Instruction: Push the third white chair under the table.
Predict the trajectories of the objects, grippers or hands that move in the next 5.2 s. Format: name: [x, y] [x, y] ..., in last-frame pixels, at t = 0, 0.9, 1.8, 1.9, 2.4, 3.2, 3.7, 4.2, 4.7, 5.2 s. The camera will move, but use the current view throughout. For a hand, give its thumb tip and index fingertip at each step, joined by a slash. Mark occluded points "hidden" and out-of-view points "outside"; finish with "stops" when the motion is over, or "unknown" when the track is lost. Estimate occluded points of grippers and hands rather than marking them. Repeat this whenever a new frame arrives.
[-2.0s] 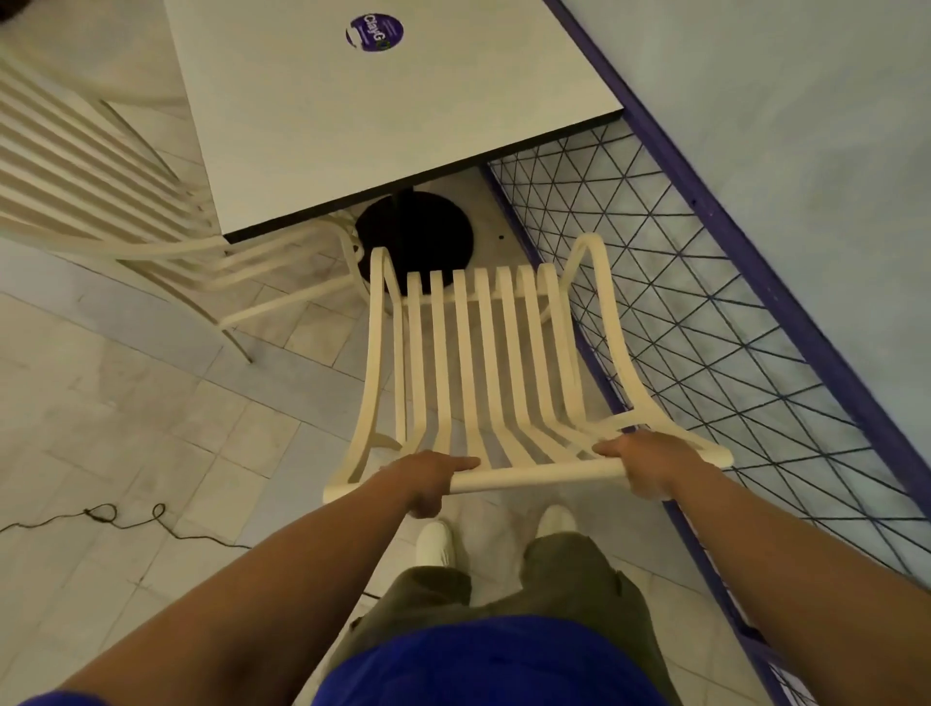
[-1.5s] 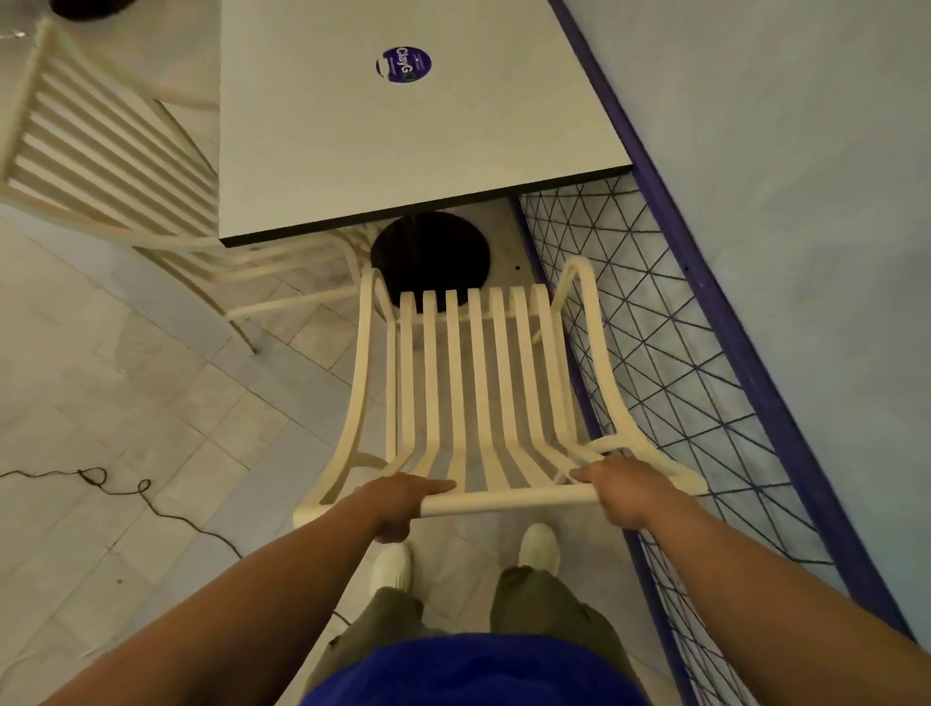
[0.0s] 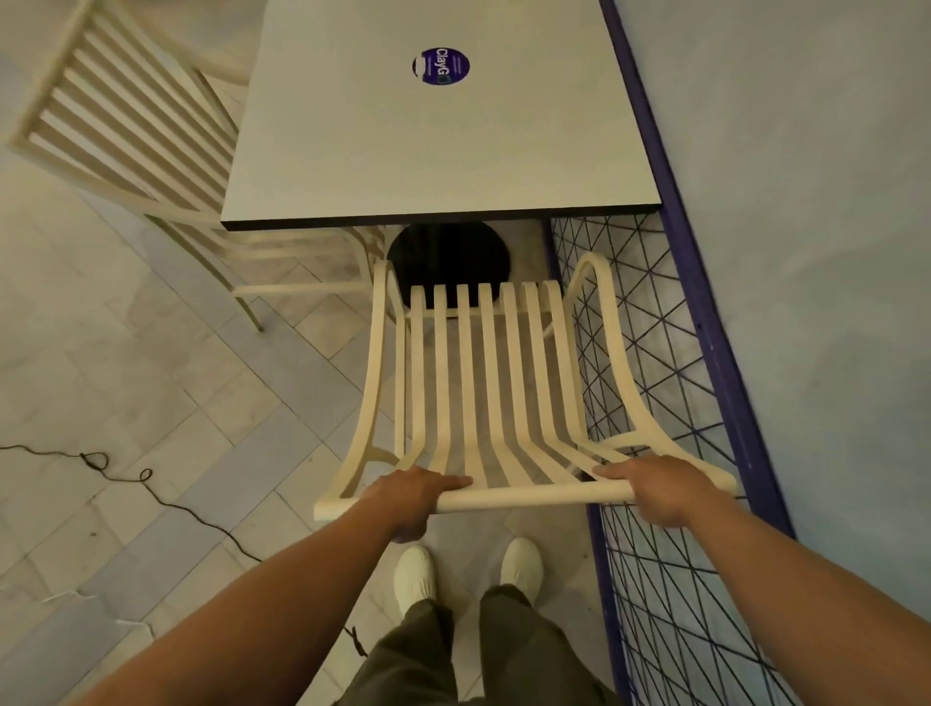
white slatted armchair: [495, 396] [503, 378] [508, 364] [509, 363] [508, 361] [506, 350] [506, 348] [505, 347] [499, 330] [499, 330]
left hand: [421, 516]/[467, 470] [435, 485]/[475, 439] [436, 467]/[481, 422] [437, 466]/[481, 422] [448, 464]/[488, 419] [437, 437]/[479, 400] [442, 437]/[481, 399] [438, 436]/[478, 399] [488, 455]/[486, 394] [398, 444]/[387, 397]
right hand: [640, 498]/[591, 462] [636, 472]/[599, 436] [643, 442]/[599, 415] [643, 441]/[600, 414] [635, 449]/[599, 417] [631, 426]/[590, 398] [631, 419]/[590, 394] [631, 419]/[589, 395] [570, 437]/[569, 394] [436, 424]/[446, 380]

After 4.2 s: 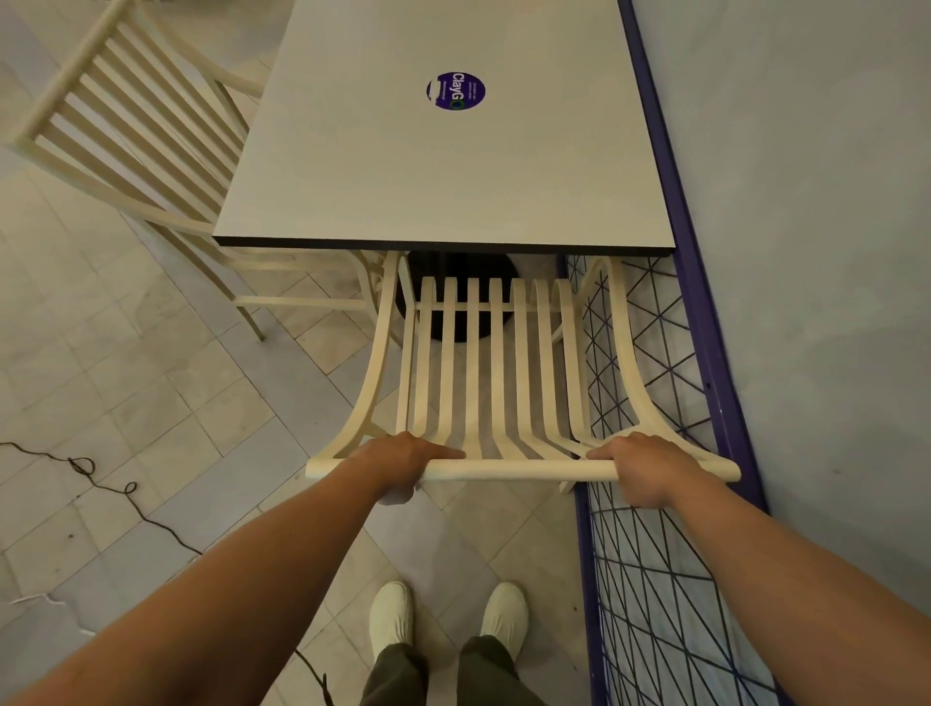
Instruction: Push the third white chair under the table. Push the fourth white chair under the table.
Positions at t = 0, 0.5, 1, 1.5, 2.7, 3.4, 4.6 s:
white slatted armchair: [503, 381] [162, 104] stops
white slatted armchair: [175, 178] [175, 178] [175, 178] [175, 178] [175, 178] [175, 178] [211, 136]
left hand: [411, 486]/[459, 447] [459, 518]/[465, 447] [357, 501]/[354, 444] [134, 473]/[143, 428] outside outside/[35, 12] [130, 46]/[141, 72]
right hand: [626, 485]/[581, 452] [552, 506]/[557, 454] [400, 484]/[421, 430] [173, 438]/[224, 401] outside/[35, 119] [24, 50]/[92, 71] [68, 138]/[101, 135]

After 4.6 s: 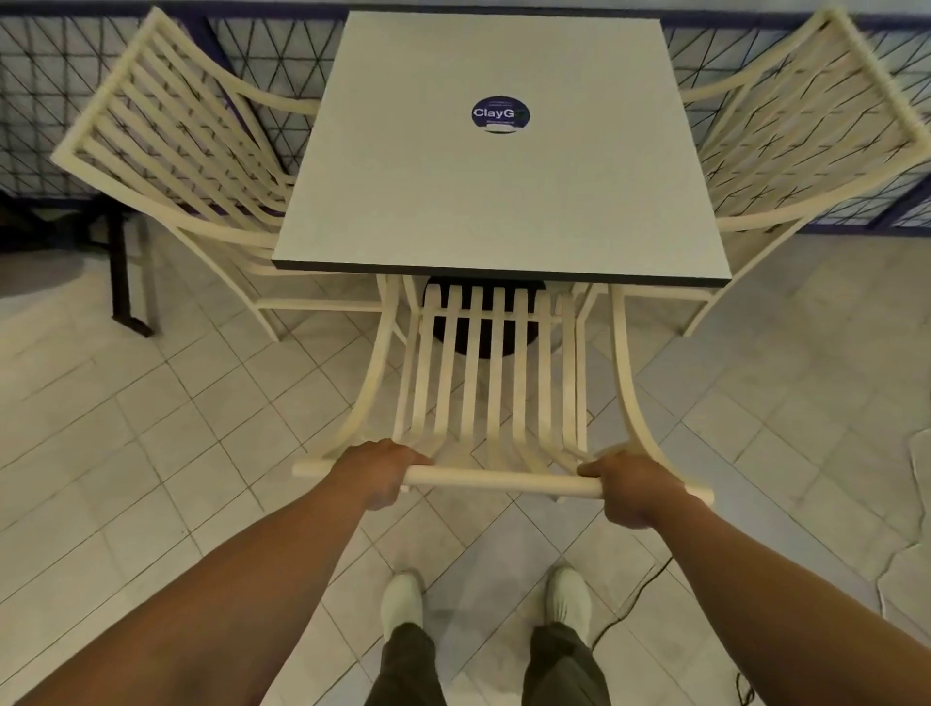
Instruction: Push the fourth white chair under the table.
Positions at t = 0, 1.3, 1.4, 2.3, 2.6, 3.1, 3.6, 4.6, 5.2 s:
white slatted armchair: [492, 396] [485, 384] [485, 385] [487, 385] [487, 382] [485, 386] [488, 384] [489, 384] [488, 353]
left hand: [388, 479]/[437, 458] [372, 447]/[417, 437] [376, 447]/[421, 437] [376, 446]/[429, 430] [378, 448]/[425, 432] [372, 460]/[423, 444] [376, 452]/[427, 436] [380, 460]/[424, 429] [414, 481]/[419, 421]
right hand: [607, 504]/[574, 478] [584, 475]/[558, 459] [589, 474]/[562, 460] [593, 473]/[564, 452] [595, 473]/[565, 452] [589, 485]/[563, 462] [593, 478]/[563, 458] [595, 479]/[566, 459] [515, 487]/[531, 434]

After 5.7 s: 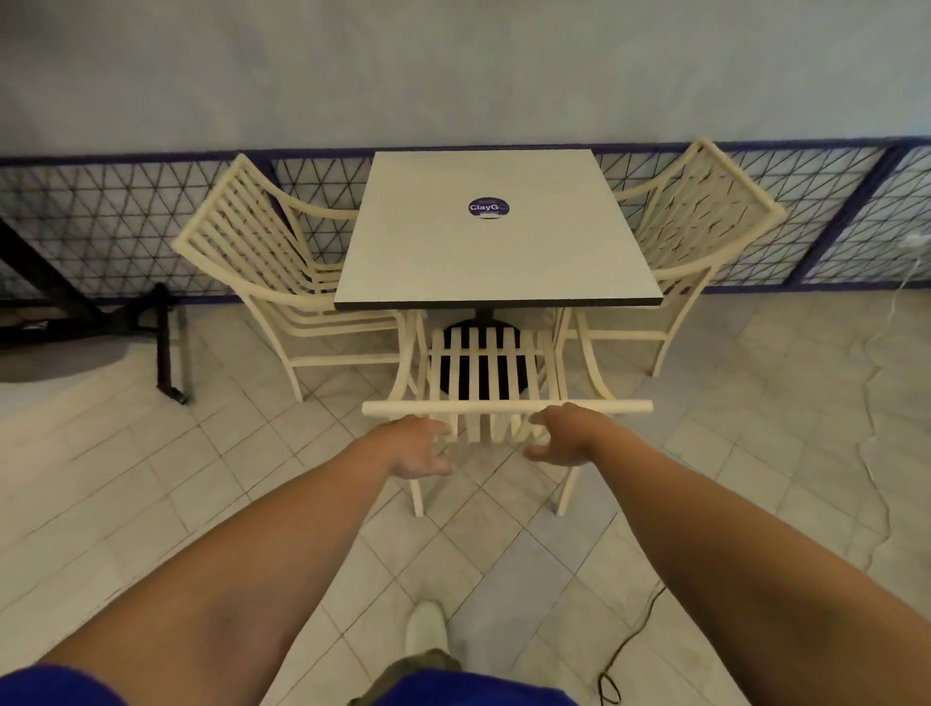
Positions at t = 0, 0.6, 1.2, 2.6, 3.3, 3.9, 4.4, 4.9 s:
white slatted armchair: [291, 277] [291, 277] [291, 277] [291, 277] [297, 250] [305, 259] [305, 256] [315, 250]
left hand: [455, 466]/[447, 427] [389, 527]/[378, 473] [29, 476]/[35, 440] [108, 183]/[130, 178] [201, 201]/[231, 207] [231, 185]/[242, 202] [236, 182]/[246, 198] [248, 180]/[254, 193]
right hand: [523, 451]/[532, 417] [438, 508]/[447, 460] [101, 439]/[137, 401] [120, 193]/[156, 193] [195, 212]/[227, 223] [199, 237]/[227, 237] [203, 232]/[223, 230] [215, 227]/[234, 226]

